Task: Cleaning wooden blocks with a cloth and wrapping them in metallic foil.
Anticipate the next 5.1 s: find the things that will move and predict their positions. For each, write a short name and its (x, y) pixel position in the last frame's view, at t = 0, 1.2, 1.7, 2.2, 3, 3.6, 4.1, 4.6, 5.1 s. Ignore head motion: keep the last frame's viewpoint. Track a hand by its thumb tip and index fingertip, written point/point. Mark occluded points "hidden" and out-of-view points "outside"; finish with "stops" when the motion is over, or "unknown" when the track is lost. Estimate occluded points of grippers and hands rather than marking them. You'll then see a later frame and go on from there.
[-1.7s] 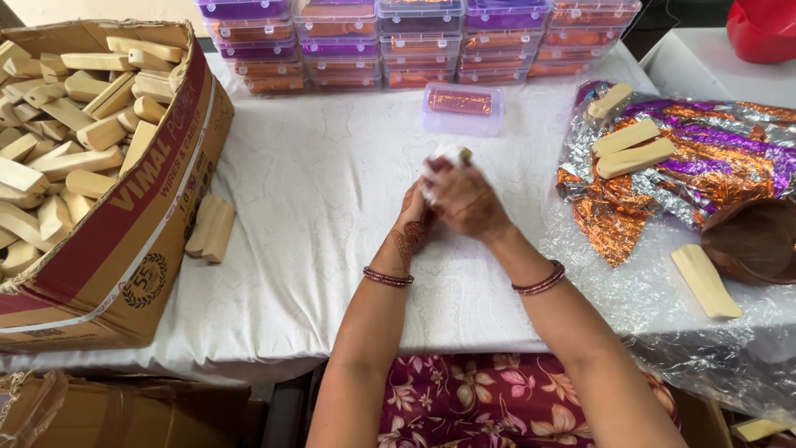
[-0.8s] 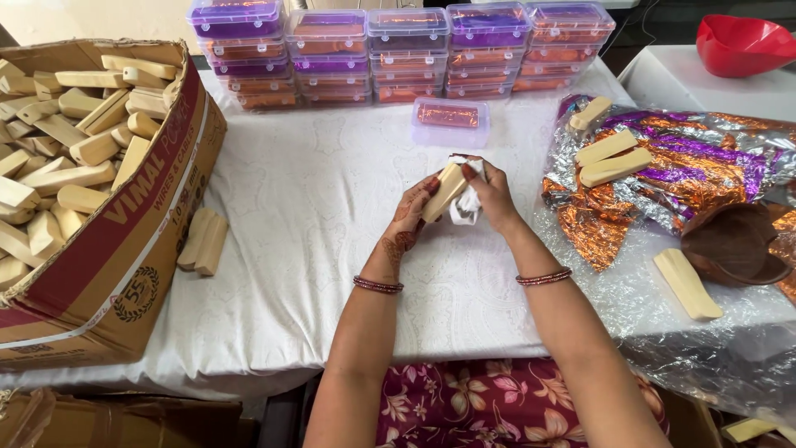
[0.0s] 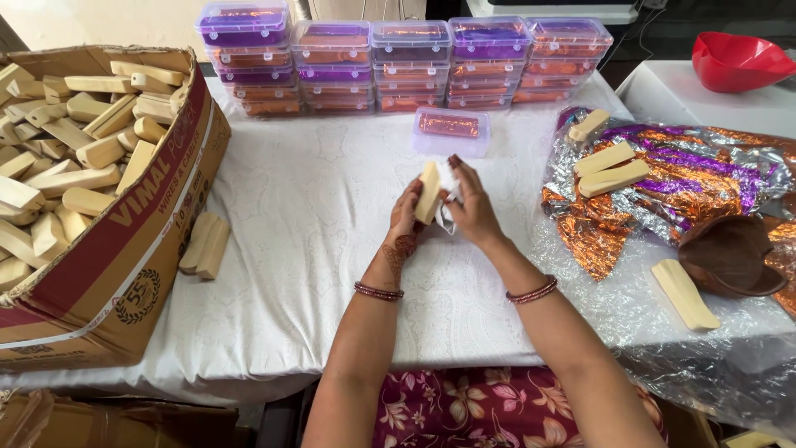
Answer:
white cloth: (448, 199) (423, 208) (419, 202) (474, 187) (435, 186) (438, 203) (469, 198) (467, 190) (448, 197)
pale wooden block: (427, 193) (419, 186) (436, 181) (447, 207) (428, 228) (421, 185) (440, 195) (442, 202) (431, 218)
pale wooden block: (432, 195) (425, 183) (444, 182) (451, 209) (433, 232) (432, 180) (448, 201) (447, 209) (435, 223)
left hand: (421, 191)/(428, 178) (406, 188)/(414, 175) (422, 188)/(429, 182) (452, 222)/(443, 192) (430, 196)/(437, 190) (404, 193)/(413, 175) (434, 197)/(439, 181) (441, 199)/(446, 190) (431, 195)/(440, 190)
right hand: (447, 188)/(449, 173) (431, 209)/(428, 199) (435, 205)/(432, 187) (474, 176)/(476, 161) (445, 190)/(443, 170) (422, 223)/(417, 201) (458, 183)/(458, 161) (452, 185)/(453, 170) (431, 208)/(433, 190)

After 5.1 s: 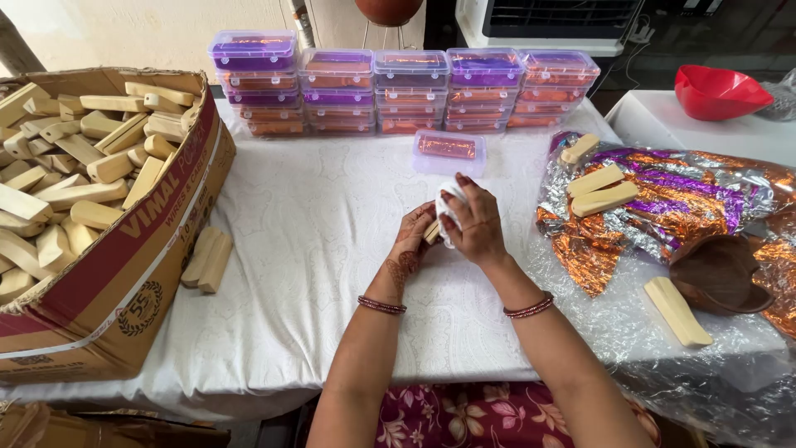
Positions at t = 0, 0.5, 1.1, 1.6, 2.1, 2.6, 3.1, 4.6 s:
white cloth: (449, 209) (421, 210) (436, 215) (442, 213) (430, 208) (436, 212) (447, 213) (442, 219)
pale wooden block: (432, 230) (444, 191) (439, 212) (434, 230) (426, 228) (429, 226) stops
pale wooden block: (435, 235) (454, 194) (445, 216) (438, 235) (438, 233) stops
left hand: (432, 207)/(441, 203) (413, 203)/(431, 204) (429, 210)/(440, 213) (451, 243)/(423, 188) (436, 242)/(412, 185) (440, 241)/(414, 185) (436, 243)/(431, 222) (434, 236)/(406, 182)
right hand: (432, 219)/(434, 202) (427, 223)/(431, 204) (436, 216)/(431, 194) (446, 214)/(449, 202) (435, 216)/(438, 211) (436, 219)/(440, 213) (448, 215)/(446, 208) (449, 221)/(441, 209)

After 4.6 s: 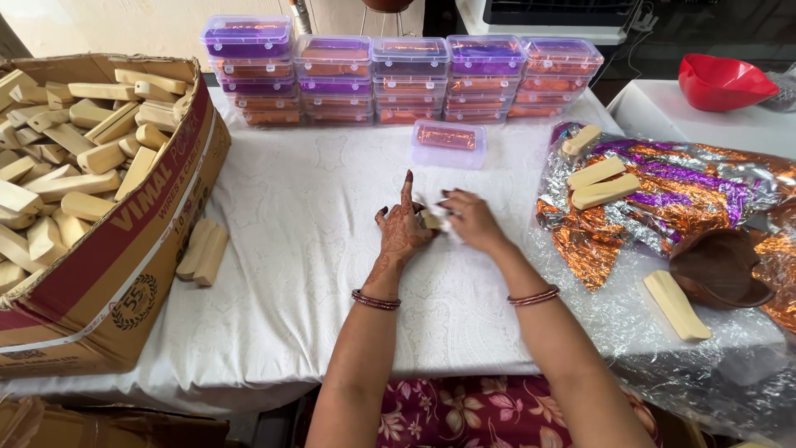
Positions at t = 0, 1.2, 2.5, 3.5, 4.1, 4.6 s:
white cloth: (440, 214) (462, 198) (424, 190) (410, 210) (419, 209) (405, 205)
pale wooden block: (429, 218) (438, 213) (430, 181) (429, 184) (441, 191) (440, 190)
pale wooden block: (433, 224) (450, 221) (476, 211) stops
left hand: (432, 231)/(404, 176) (443, 239)/(424, 215) (397, 190)/(426, 189) (408, 192)/(428, 191) (416, 199)/(431, 204) (425, 208)/(430, 188)
right hand: (447, 216)/(439, 204) (463, 200)/(465, 190) (427, 215)/(411, 199) (421, 221)/(423, 203) (420, 224)/(418, 198) (416, 228)/(423, 201)

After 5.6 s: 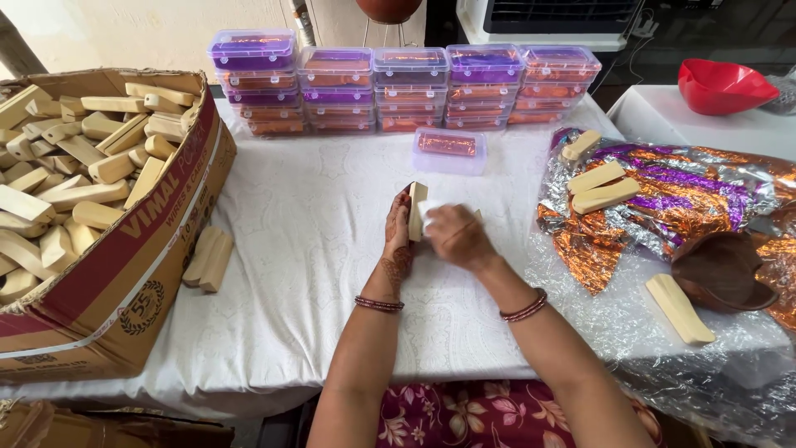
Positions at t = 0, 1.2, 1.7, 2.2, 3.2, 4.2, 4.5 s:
white cloth: (430, 217) (430, 209) (425, 207) (447, 223) (415, 208) (487, 209) (487, 209)
pale wooden block: (417, 210) hidden hidden hidden (437, 190) (421, 202) (422, 190)
pale wooden block: (479, 217) (479, 217) (479, 217) hidden hidden (435, 197) (449, 213)
left hand: (405, 203)/(412, 190) (404, 194)/(436, 199) (397, 194)/(430, 200) (424, 213)/(418, 199) (391, 197)/(416, 186) (432, 212)/(422, 188) (431, 202)/(420, 183)
right hand: (447, 215)/(442, 223) (423, 230)/(417, 218) (419, 229)/(408, 217) (446, 253)/(443, 217) (411, 238)/(400, 212) (438, 206)/(449, 183) (448, 205)/(456, 197)

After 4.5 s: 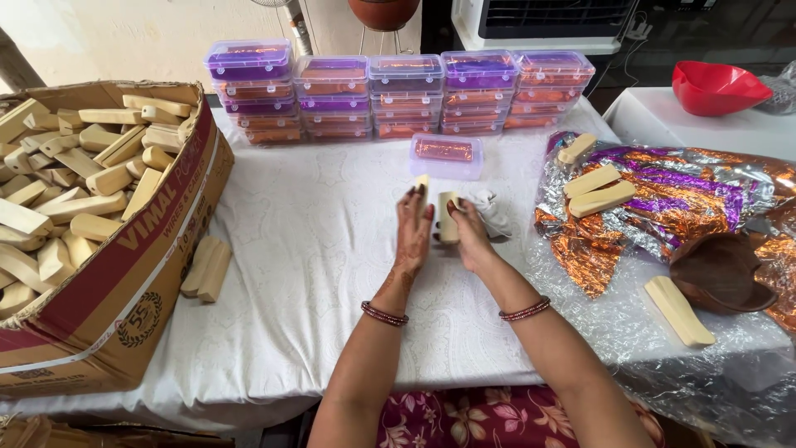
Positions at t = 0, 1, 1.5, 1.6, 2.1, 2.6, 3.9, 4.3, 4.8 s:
white cloth: (488, 213) (470, 207) (450, 214) (470, 213) (462, 207) (463, 207) (452, 216) (471, 207) (476, 216)
pale wooden block: (420, 194) (445, 223) (432, 223) (441, 221) (444, 222) (445, 223) (436, 224) (445, 221) (446, 221)
pale wooden block: (448, 217) (450, 229) (435, 230) (445, 227) (448, 228) (447, 229) (440, 230) (449, 227) (450, 227)
left hand: (429, 206)/(418, 187) (442, 246)/(429, 201) (435, 243)/(415, 187) (438, 246)/(415, 187) stops
right hand: (447, 208)/(455, 200) (472, 217)/(469, 200) (447, 225)/(450, 210) (465, 217)/(470, 202) (462, 220)/(465, 207) (462, 218)/(462, 212) (451, 210)/(455, 203) (462, 211)/(467, 206) (460, 211)/(469, 204)

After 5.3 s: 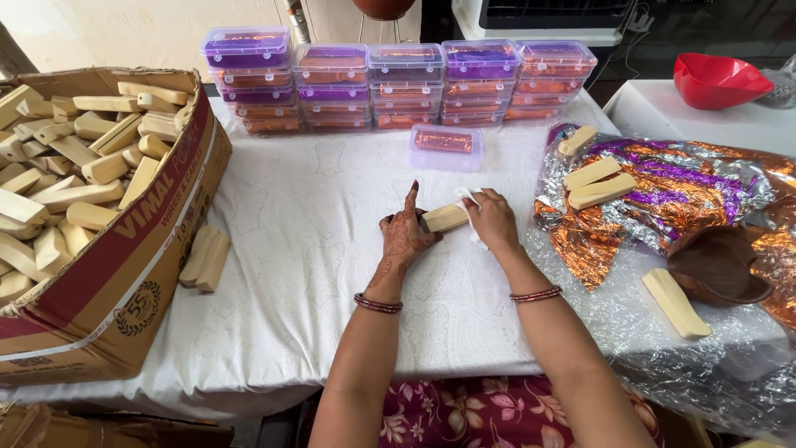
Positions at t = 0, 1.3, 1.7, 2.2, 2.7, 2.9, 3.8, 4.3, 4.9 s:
white cloth: (469, 204) (446, 193) (498, 187) (509, 193) (521, 201) stops
pale wooden block: (448, 220) hidden (449, 208) (452, 221) (469, 218) (469, 218) (480, 230) stops
clear plastic bag of metallic foil sheets: (659, 208) (659, 208) (659, 208) (659, 208) (659, 208) (695, 264) (693, 264) (711, 257) (716, 257)
left hand: (443, 241)/(411, 182) (428, 204)/(441, 202) (444, 216)/(437, 192) (439, 229)/(432, 211) (446, 224)/(438, 201) (445, 224)/(437, 201) (506, 247)/(503, 209) (627, 396)/(681, 373) (638, 366)/(668, 350)
right hand: (454, 207)/(459, 201) (431, 214)/(432, 195) (492, 192)/(503, 169) (476, 216)/(473, 202) (684, 409)/(689, 397) (680, 430)/(683, 419) (675, 422)/(681, 408) (662, 411)/(658, 389) (625, 346)/(621, 307)

